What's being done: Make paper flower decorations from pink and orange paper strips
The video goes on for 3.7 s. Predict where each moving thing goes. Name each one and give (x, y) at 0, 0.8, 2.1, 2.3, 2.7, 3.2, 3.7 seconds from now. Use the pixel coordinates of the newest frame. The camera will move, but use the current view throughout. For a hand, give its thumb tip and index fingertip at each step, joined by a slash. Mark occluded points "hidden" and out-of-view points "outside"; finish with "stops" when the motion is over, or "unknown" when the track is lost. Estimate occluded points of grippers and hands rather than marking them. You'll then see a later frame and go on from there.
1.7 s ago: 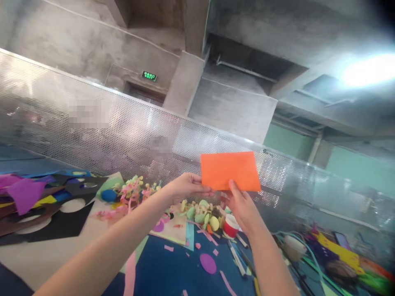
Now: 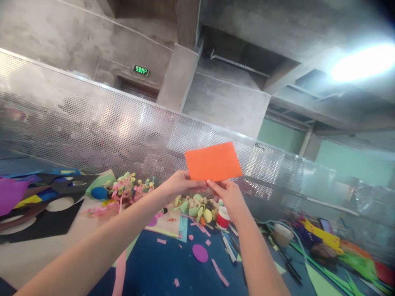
orange paper sheet: (214, 162) (211, 160) (213, 165) (216, 165) (194, 206) (186, 196) (201, 199)
left hand: (206, 184)/(207, 181) (212, 183)/(212, 181) (197, 184)/(197, 187) (194, 180)/(193, 183) (186, 165)/(193, 182) (195, 184)/(194, 184) (195, 181)/(189, 188)
right hand: (209, 181)/(207, 185) (219, 176)/(218, 181) (224, 177)/(224, 178) (227, 177)/(227, 178) (213, 202)/(211, 202) (212, 181)/(216, 192) (217, 186)/(218, 187)

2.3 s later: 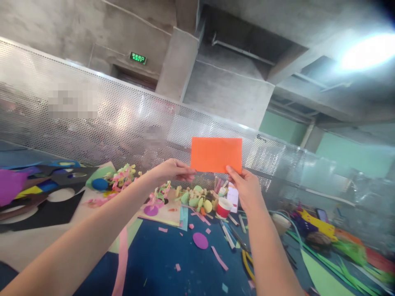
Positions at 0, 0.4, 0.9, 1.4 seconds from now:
orange paper sheet: (217, 155) (194, 196) (187, 187) (201, 189)
left hand: (194, 171)/(193, 174) (186, 155)/(193, 172) (196, 174)/(195, 175) (196, 172)/(189, 178)
right hand: (228, 167)/(228, 169) (213, 192)/(212, 192) (213, 171)/(217, 183) (218, 177)/(219, 177)

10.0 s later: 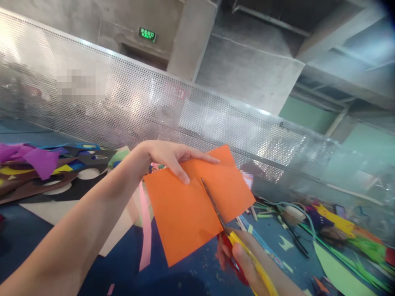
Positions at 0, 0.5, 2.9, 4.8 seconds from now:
orange paper sheet: (197, 202) (197, 204) (196, 215) (192, 221)
left hand: (188, 184)/(218, 163) (190, 187)/(223, 165) (188, 189)/(219, 168) (192, 198)/(226, 173)
right hand: (232, 242)/(228, 264) (228, 229)/(214, 245) (222, 247)/(215, 235) unknown

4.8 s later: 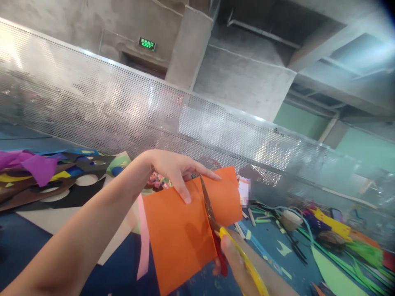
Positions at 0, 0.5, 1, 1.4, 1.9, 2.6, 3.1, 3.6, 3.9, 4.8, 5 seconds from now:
orange paper sheet: (190, 226) (191, 228) (193, 228) (164, 220) (163, 222) (180, 216) (190, 224) (203, 181) (209, 192) (226, 187) (227, 182)
orange paper half-sheet: hidden hidden hidden (198, 209) (202, 212) (252, 238) stops
scissors with red and yellow handles: hidden hidden (220, 230) (258, 231) (272, 262) (280, 267) stops
left hand: (190, 204)/(222, 179) (187, 204)/(221, 178) (187, 202)/(220, 176) (176, 192)/(197, 185) (183, 191)/(202, 187) (187, 188)/(209, 174) (200, 191)/(217, 178) (198, 176)/(206, 175) (214, 177)/(217, 185) (218, 183)/(217, 187) (219, 174)/(215, 179)

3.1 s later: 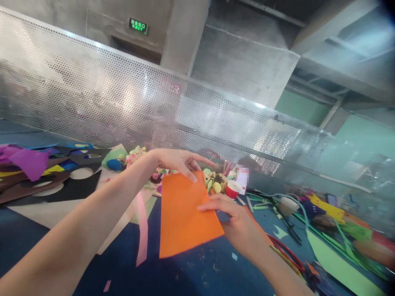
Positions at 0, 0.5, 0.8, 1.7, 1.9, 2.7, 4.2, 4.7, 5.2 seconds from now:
orange paper sheet: (186, 214) (199, 170) (206, 181) (223, 175) (224, 170) (232, 168) (204, 212) stops
left hand: (197, 181)/(215, 166) (194, 165)/(202, 164) (211, 165)/(214, 174) (215, 171)/(214, 176) (216, 162)/(212, 168) (229, 149)/(228, 157) (197, 222)/(199, 215) (196, 218)/(198, 218) (197, 219)/(199, 216)
right hand: (206, 216)/(198, 209) (222, 180)/(216, 183) (219, 173)/(227, 175) (245, 163)/(242, 163) (250, 161)/(246, 165) (257, 163)/(257, 163) (218, 211)/(215, 208) (224, 209)/(219, 212) (222, 210)/(219, 212)

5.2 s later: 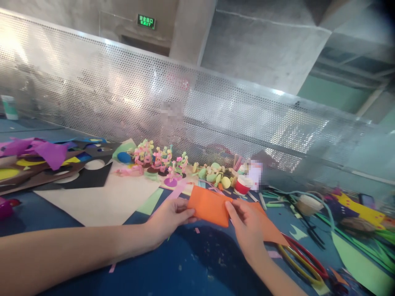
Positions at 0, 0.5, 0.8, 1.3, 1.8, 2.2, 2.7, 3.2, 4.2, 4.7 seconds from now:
orange paper sheet: (210, 206) (209, 206) (210, 207) (210, 207) (208, 211) (201, 204) (201, 203) (200, 198) (233, 180) (208, 223)
left hand: (200, 211)/(202, 209) (200, 210)/(203, 207) (199, 211)/(200, 211) (198, 211)/(201, 210) (204, 225)/(206, 220) (201, 216)/(203, 213) (201, 213)/(203, 211) (199, 209)/(202, 206) (194, 199)/(195, 203) (203, 216)/(200, 220)
right hand: (227, 203)/(225, 206) (230, 203)/(226, 210) (229, 202)/(225, 206) (224, 204)/(225, 214) (220, 207)/(222, 216) (218, 208)/(209, 205) (204, 214)/(201, 212) (207, 210)/(204, 216) (241, 191)/(235, 201) (230, 206)/(226, 227)

